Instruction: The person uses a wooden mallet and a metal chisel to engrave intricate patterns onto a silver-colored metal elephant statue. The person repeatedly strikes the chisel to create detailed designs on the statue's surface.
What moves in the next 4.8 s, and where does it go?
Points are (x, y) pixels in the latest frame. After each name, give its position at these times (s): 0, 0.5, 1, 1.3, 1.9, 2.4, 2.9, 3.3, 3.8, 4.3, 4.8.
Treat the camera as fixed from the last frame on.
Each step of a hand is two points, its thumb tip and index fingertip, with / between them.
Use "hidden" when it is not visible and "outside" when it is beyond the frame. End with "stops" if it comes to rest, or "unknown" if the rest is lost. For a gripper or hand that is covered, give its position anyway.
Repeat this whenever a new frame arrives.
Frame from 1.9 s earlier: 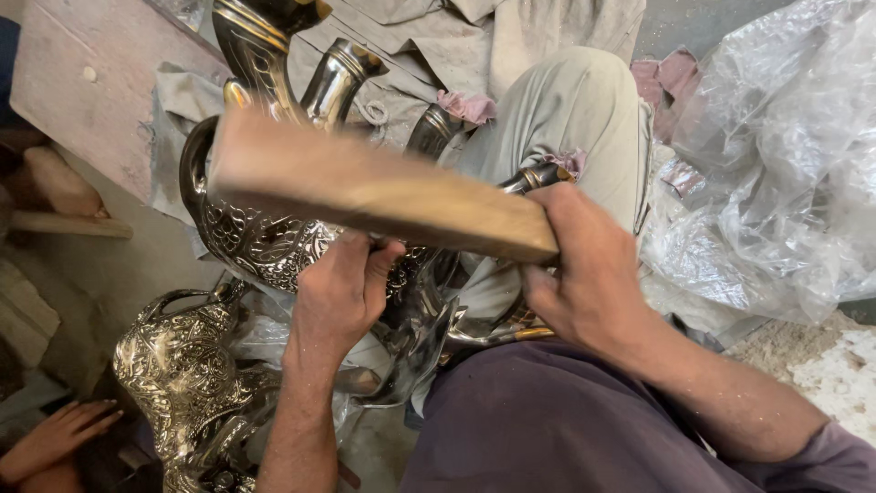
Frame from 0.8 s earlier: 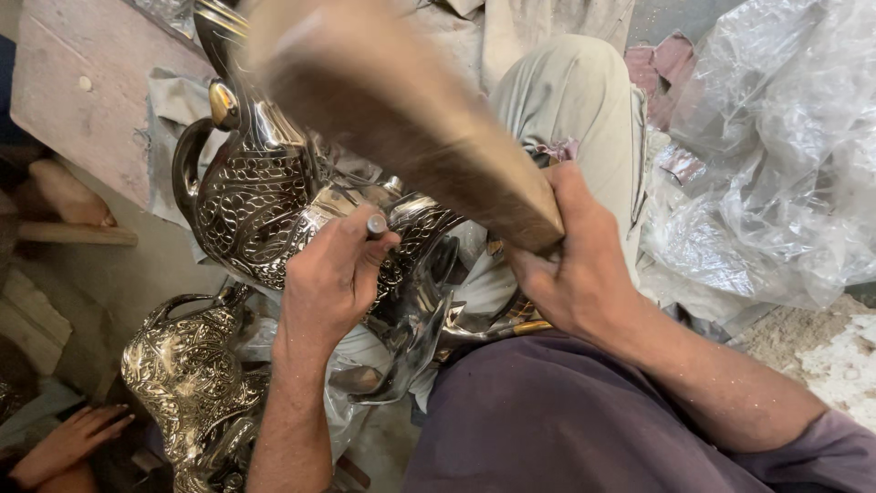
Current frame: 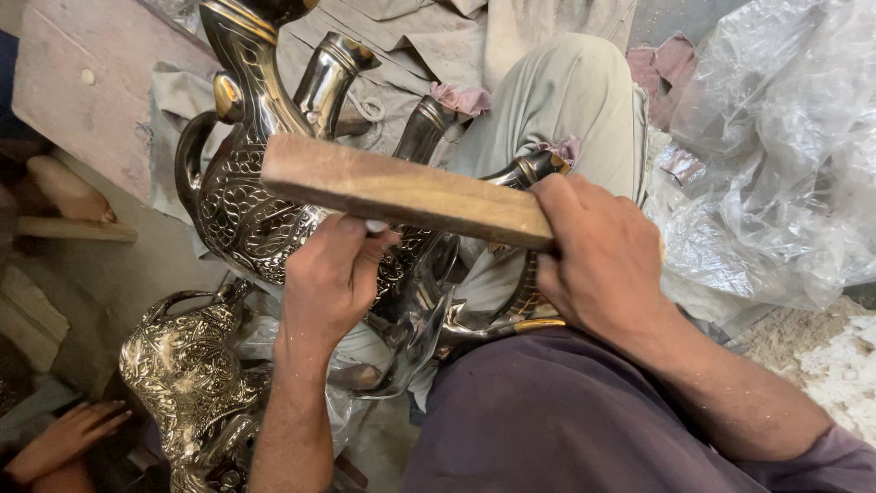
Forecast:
wooden mallet: (431, 199) (402, 242) (388, 209) (423, 208) (438, 193) (491, 115) (419, 164) (432, 107) (420, 174) (409, 167) (397, 120)
metal chisel: (375, 230) (369, 248) (363, 266) (314, 244) (361, 241) (371, 199) (367, 212) (370, 211) (368, 224) stops
left hand: (378, 234)/(375, 223) (373, 255)/(372, 238) (379, 255)/(367, 251) (361, 246)/(342, 231) (376, 242)/(353, 232) (389, 215)/(363, 184) (381, 216)/(357, 194) (382, 225)/(360, 197) (379, 226)/(360, 201) (383, 225)/(361, 207) (381, 227)/(357, 209)
right hand: (548, 251)/(539, 203) (521, 265)/(516, 219) (538, 270)/(523, 215) (556, 260)/(543, 211) (575, 231)/(566, 186) (535, 210)/(549, 152) (537, 188)/(515, 145) (526, 186)/(522, 141) (541, 184)/(517, 137) (542, 169)/(515, 129) (523, 176)/(512, 135)

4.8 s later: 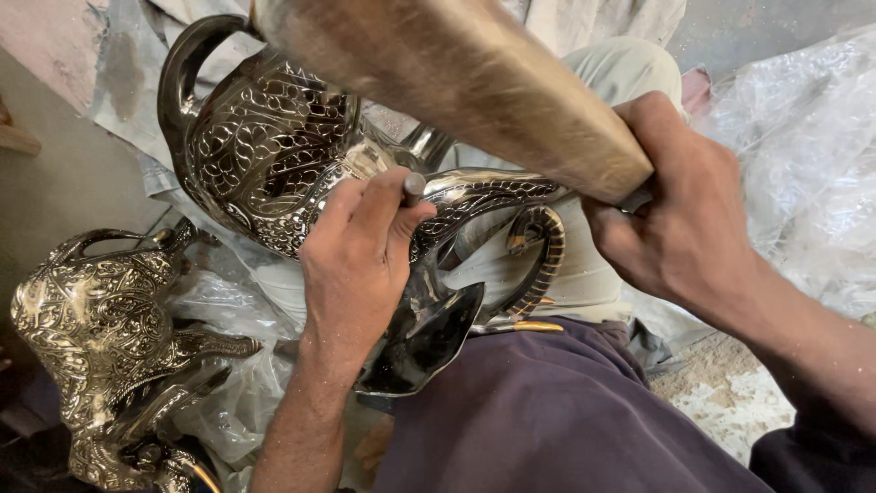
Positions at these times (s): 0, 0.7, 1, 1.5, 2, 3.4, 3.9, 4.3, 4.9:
wooden mallet: (479, 89) (468, 136) (461, 144) (443, 103) (462, 120) (481, 153) (469, 152) (451, 155) (498, 163)
metal chisel: (412, 192) (413, 193) (407, 201) (401, 191) (382, 213) (396, 209) (395, 211) (398, 215) (391, 222)
left hand: (428, 204)/(410, 178) (432, 204)/(412, 178) (430, 208)/(402, 186) (426, 205)/(398, 192) (412, 220)/(384, 200) (421, 214)/(395, 202) (414, 215)/(393, 205) (419, 220)/(393, 219) (412, 227)/(389, 214)
right hand: (600, 184)/(611, 142) (620, 181)/(623, 129) (618, 175)/(619, 133) (619, 173)/(613, 115) (610, 154)/(608, 107) (624, 160)/(612, 113) (615, 165)/(598, 115) (598, 154)/(583, 110) (620, 143)/(611, 132)

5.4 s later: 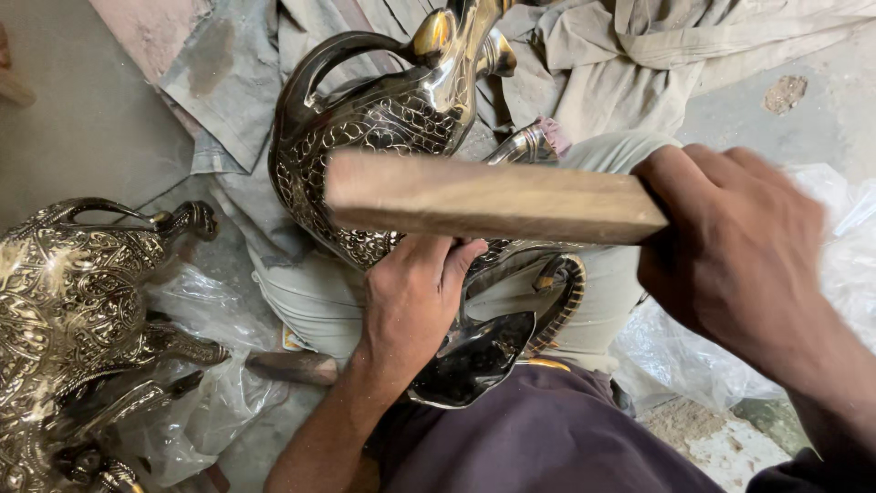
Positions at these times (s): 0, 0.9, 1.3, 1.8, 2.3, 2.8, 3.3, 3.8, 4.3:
wooden mallet: (534, 203) (514, 198) (525, 209) (519, 214) (514, 227) (537, 212) (531, 234) (545, 234) (540, 236)
left hand: (482, 247)/(456, 236) (483, 248)/(459, 230) (480, 250)/(467, 228) (474, 261)/(469, 241) (465, 255)/(456, 227) (475, 255)/(454, 240) (470, 253)/(466, 223) (477, 254)/(471, 235) (458, 253)/(460, 236)
right hand: (663, 223)/(664, 194) (652, 226)/(649, 199) (650, 228)/(654, 207) (633, 258)/(641, 216) (642, 252)/(644, 220) (641, 244)/(651, 210) (625, 268)/(636, 227) (615, 280)/(630, 234) (615, 276)/(627, 242)

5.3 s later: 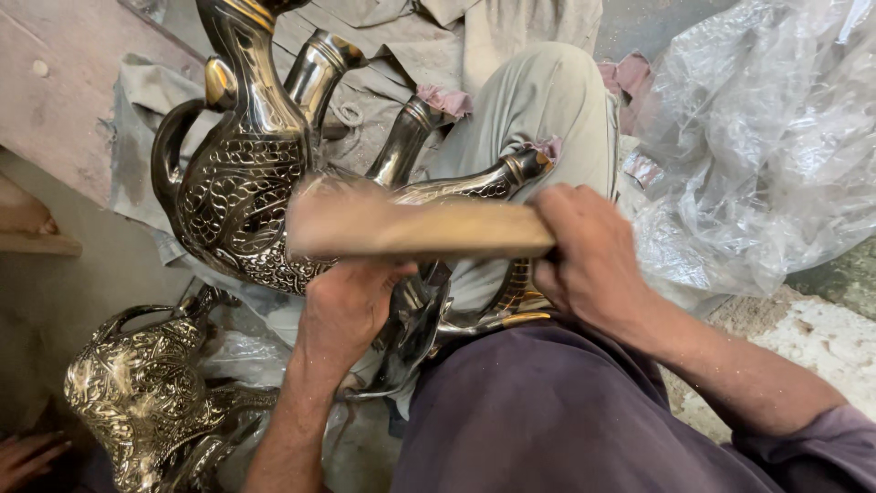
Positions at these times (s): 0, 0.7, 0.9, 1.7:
wooden mallet: (445, 229) (458, 252) (453, 246) (531, 133)
left hand: (399, 269)/(399, 251) (401, 274)/(410, 260) (401, 264)/(422, 245) (379, 211)/(355, 179)
right hand: (544, 251)/(535, 208) (543, 270)/(539, 235) (541, 275)/(537, 239) (521, 252)/(552, 215)

